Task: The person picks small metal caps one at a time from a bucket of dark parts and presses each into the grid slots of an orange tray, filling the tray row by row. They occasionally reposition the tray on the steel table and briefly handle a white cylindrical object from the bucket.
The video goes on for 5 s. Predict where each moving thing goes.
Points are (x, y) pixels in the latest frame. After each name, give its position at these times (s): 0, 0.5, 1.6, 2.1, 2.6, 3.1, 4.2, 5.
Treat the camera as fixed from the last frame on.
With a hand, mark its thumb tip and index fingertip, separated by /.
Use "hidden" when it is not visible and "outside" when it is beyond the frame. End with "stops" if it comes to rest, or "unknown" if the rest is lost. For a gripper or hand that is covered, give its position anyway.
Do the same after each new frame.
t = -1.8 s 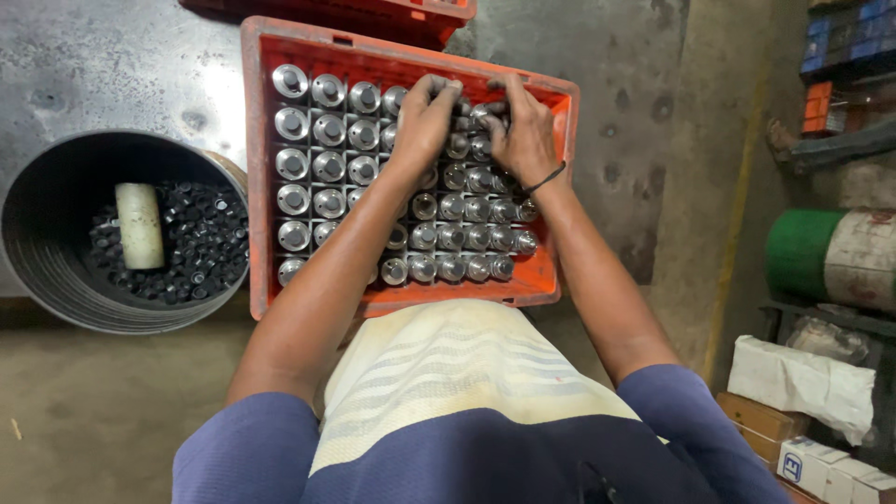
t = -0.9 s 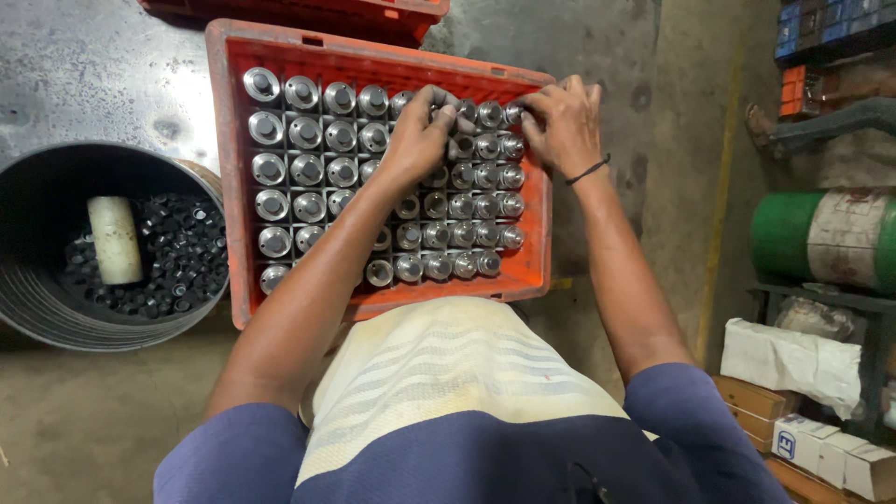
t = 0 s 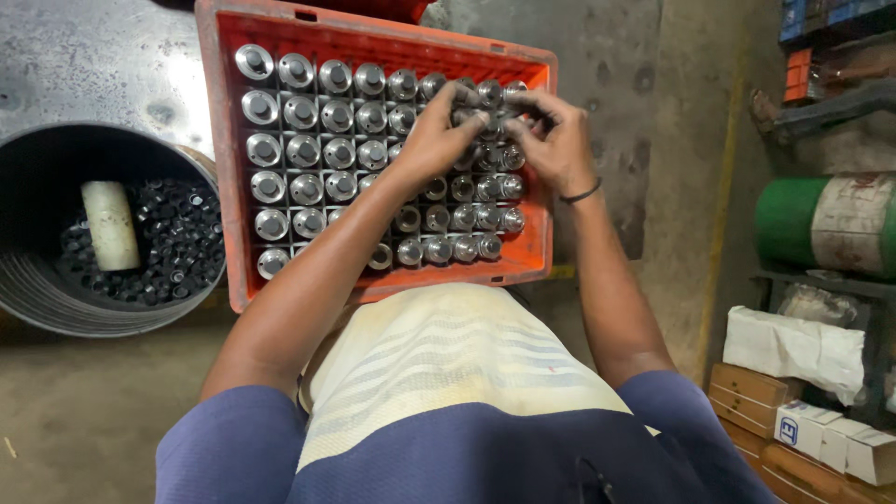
left hand: (484, 118)/(477, 104) (465, 80)/(462, 81) (412, 38)/(412, 41) (369, 9)/(374, 24) (116, 209)/(107, 208) (148, 222)/(133, 221) (193, 249)/(195, 252) (134, 206)/(104, 195)
right hand: (511, 127)/(511, 102) (525, 132)/(517, 121) (523, 161)/(518, 149) (520, 164)/(513, 152) (434, 183)/(444, 178) (437, 178)/(443, 177) (515, 187)/(515, 191) (546, 202)/(536, 207)

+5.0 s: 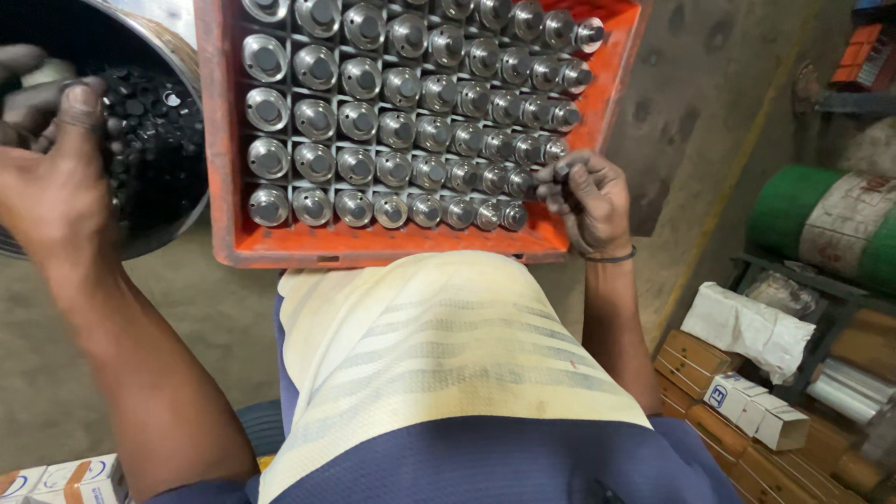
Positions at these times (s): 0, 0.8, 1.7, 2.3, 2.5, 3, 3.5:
handful of small black caps: (49, 129) hidden hidden hidden hidden hidden (434, 202)
left hand: (90, 96)/(49, 75) (496, 212)/(489, 210) (505, 191)/(508, 182) (148, 169)/(120, 152) (148, 179)/(125, 155) (129, 154)/(104, 127) (457, 211)/(449, 180)
right hand: (577, 168)/(564, 170) (553, 203)/(556, 190) (552, 187)/(550, 175) (534, 175)/(540, 167) (537, 175)/(542, 168) (541, 174)/(545, 166) (453, 237)/(459, 199)

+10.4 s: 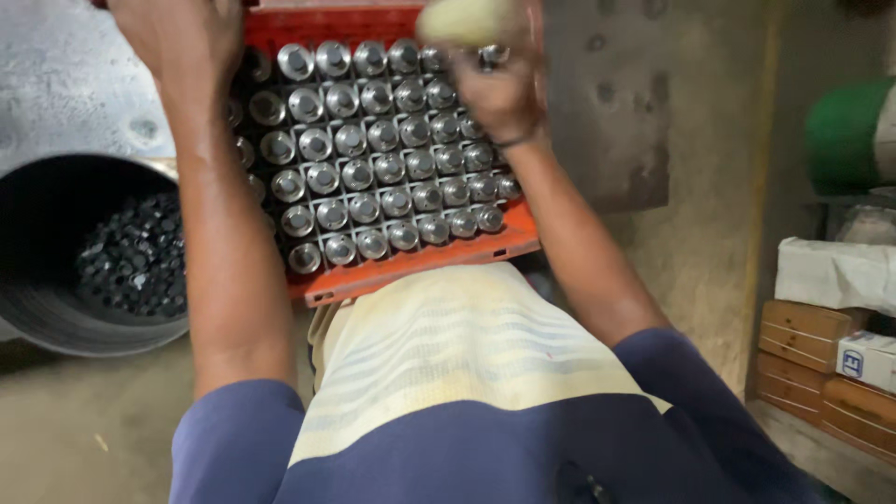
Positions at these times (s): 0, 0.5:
white plastic cylinder: (465, 24) (395, 65)
right hand: (444, 40)/outside (364, 78)/(392, 11)

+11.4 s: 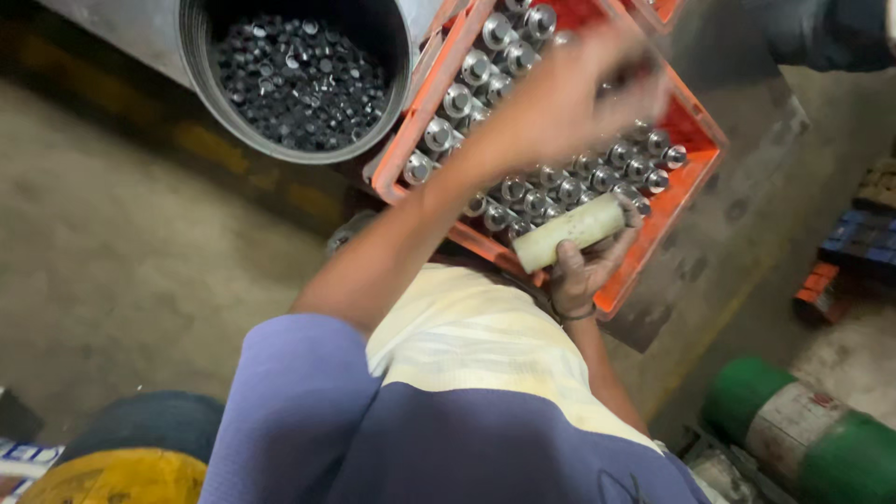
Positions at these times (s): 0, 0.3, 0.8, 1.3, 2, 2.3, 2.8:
white plastic cylinder: (568, 232) (494, 197) (285, 38) (295, 63) stops
left hand: (656, 112)/(646, 30) (500, 223)/(494, 168) (271, 28)/outside (534, 80)/(528, 53) (531, 86)/(528, 47) (503, 97)/(496, 68) (500, 4)/(495, 6)
right hand: (564, 241)/(621, 196) (550, 227)/(573, 179) (531, 223)/(539, 212) (535, 96)/(556, 83) (532, 107)/(581, 73) (528, 115)/(547, 100) (573, 108)/(573, 103)

